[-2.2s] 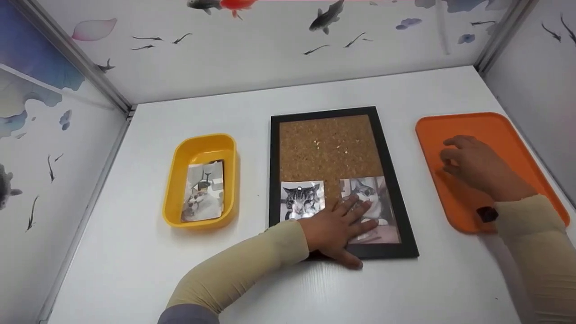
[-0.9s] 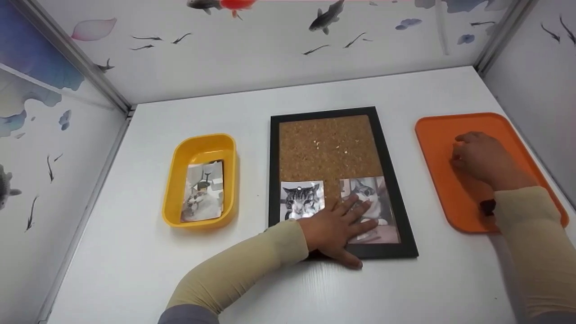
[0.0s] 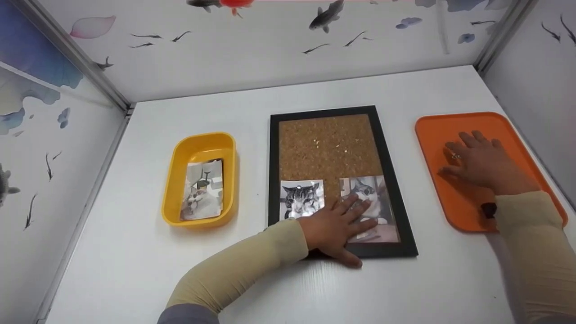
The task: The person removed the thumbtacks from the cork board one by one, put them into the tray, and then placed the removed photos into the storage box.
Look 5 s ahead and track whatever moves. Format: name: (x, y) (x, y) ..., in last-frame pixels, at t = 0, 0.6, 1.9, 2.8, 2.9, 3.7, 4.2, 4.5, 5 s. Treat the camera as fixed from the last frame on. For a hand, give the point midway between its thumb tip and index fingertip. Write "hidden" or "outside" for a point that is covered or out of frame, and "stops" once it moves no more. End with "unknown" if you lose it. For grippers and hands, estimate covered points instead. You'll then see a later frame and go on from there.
right hand: (444, 160) (436, 157) (386, 174) (375, 186) stops

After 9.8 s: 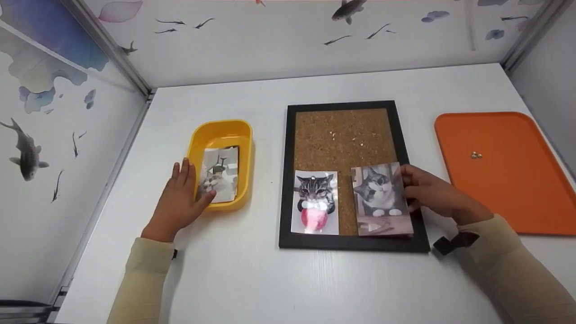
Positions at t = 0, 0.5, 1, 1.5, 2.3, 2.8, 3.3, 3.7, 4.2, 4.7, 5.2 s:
gray and white cat photo: (382, 199) (377, 189) (367, 181) (356, 171) (331, 165) (318, 163) (301, 162) (289, 159) (271, 156) (247, 158) (232, 152)
right hand: (397, 185) (392, 174) (379, 164) (368, 153) (344, 148) (328, 145) (311, 146) (301, 143) (283, 142) (260, 141) (246, 136)

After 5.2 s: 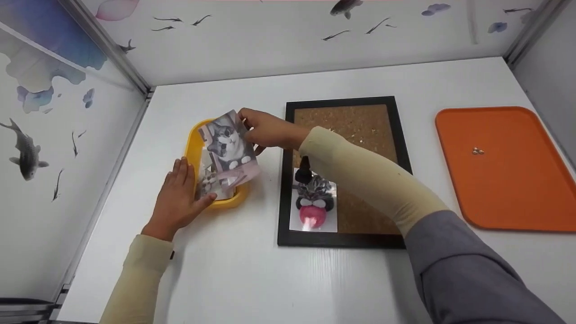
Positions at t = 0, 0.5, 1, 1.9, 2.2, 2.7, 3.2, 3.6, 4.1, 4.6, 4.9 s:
gray and white cat photo: (229, 149) (221, 140) (217, 140) (215, 155) (212, 159) (211, 164) (213, 166) (213, 167) stops
right hand: (244, 133) (236, 124) (232, 128) (231, 142) (227, 145) (221, 151) (222, 151) (221, 152) (221, 147) (219, 149) (218, 153)

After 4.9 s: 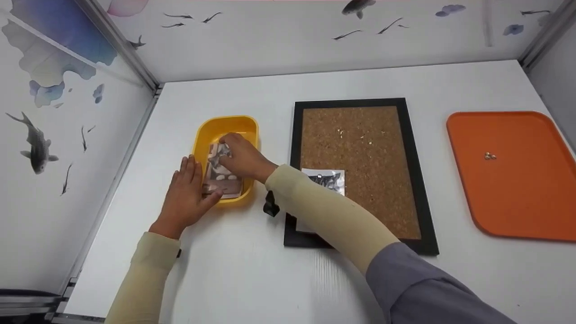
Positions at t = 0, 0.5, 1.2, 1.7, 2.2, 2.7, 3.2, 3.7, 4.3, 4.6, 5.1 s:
right hand: (226, 151) (239, 153) (299, 156) (330, 160) (335, 170) (332, 173) (324, 177) stops

